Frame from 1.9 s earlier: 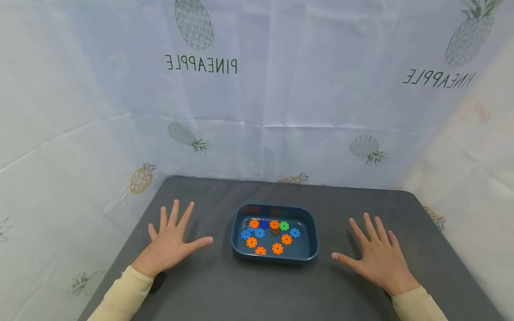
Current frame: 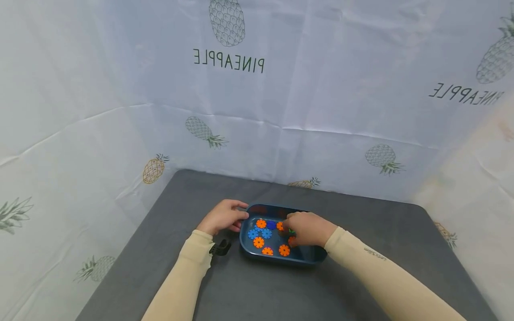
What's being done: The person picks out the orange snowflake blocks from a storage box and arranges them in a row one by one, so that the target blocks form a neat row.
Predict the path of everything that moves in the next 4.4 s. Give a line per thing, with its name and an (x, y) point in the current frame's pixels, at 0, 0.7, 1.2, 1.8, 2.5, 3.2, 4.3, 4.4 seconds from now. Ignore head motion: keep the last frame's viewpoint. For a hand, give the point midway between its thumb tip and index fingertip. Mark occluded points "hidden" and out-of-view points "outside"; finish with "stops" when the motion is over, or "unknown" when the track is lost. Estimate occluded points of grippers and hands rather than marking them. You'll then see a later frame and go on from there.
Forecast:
orange snowflake block: (292, 242) (291, 242) (291, 242) (291, 238) (296, 230) (312, 218) (332, 229) (332, 230)
right hand: (288, 245) (291, 249) (290, 247) (291, 244) (294, 237) (312, 222) (333, 233) (333, 233)

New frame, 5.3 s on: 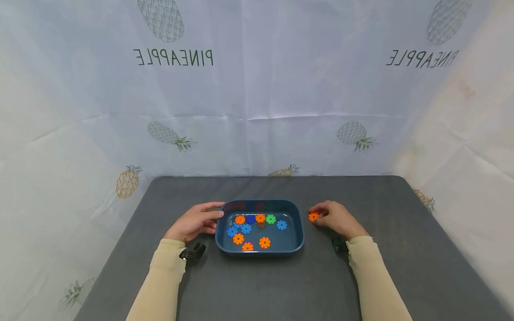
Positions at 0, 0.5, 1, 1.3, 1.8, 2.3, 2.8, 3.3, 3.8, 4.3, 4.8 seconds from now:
orange snowflake block: (265, 243) (265, 243) (265, 243) (265, 243) (265, 243) (261, 243) (261, 243) (261, 242) (259, 234) (255, 222) (255, 218)
right hand: (313, 220) (315, 216) (287, 209) (267, 224) (253, 249) (255, 249) (255, 249) (256, 249) (256, 241) (250, 231) (248, 226)

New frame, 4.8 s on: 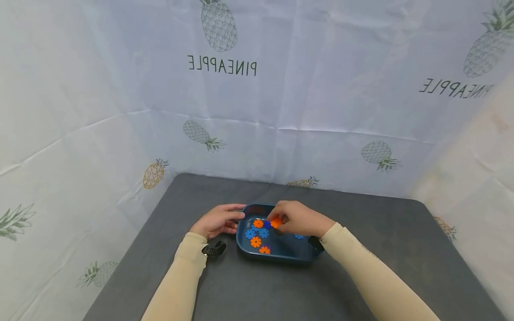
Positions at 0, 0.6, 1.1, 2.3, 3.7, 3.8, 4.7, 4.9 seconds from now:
orange snowflake block: (276, 222) (297, 216) (332, 219) (341, 228) stops
right hand: (272, 229) (296, 218) (332, 220) (341, 231) (341, 231) (340, 229) (274, 225) (272, 226)

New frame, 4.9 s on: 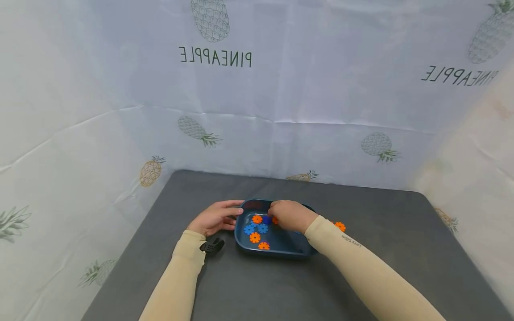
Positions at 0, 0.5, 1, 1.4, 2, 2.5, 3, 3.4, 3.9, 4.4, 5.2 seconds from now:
orange snowflake block: (275, 220) (275, 222) (276, 223) (277, 224) (278, 213) (277, 209) (282, 208) (318, 204) (347, 222) (352, 224) (353, 226)
right hand: (272, 224) (273, 225) (274, 225) (276, 230) (277, 220) (274, 213) (281, 211) (318, 206) (348, 222) (352, 227) (352, 229)

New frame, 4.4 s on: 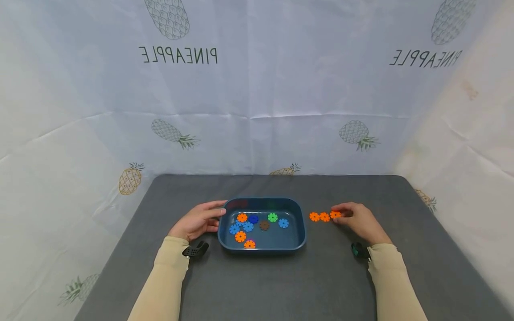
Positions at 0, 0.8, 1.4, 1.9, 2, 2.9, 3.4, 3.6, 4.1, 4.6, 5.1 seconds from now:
orange snowflake block: (242, 218) (242, 218) (242, 218) (242, 218) (242, 218) (242, 218) (243, 218) (243, 219) (244, 216) (250, 207) (290, 197)
right hand: (334, 218) (334, 220) (334, 219) (318, 209) (308, 206) (234, 221) (236, 224) (236, 225) (238, 221) (245, 210) (289, 199)

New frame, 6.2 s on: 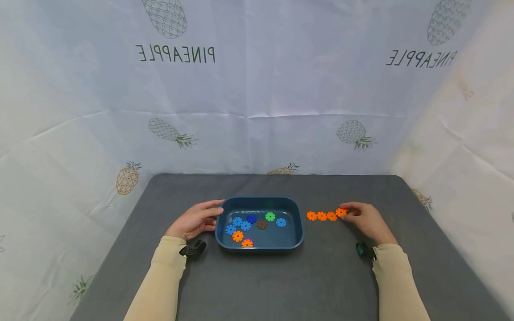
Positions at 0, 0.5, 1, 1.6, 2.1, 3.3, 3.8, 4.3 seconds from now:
right hand: (343, 215) (344, 216) (345, 217) (343, 217) (317, 205) (238, 247) stops

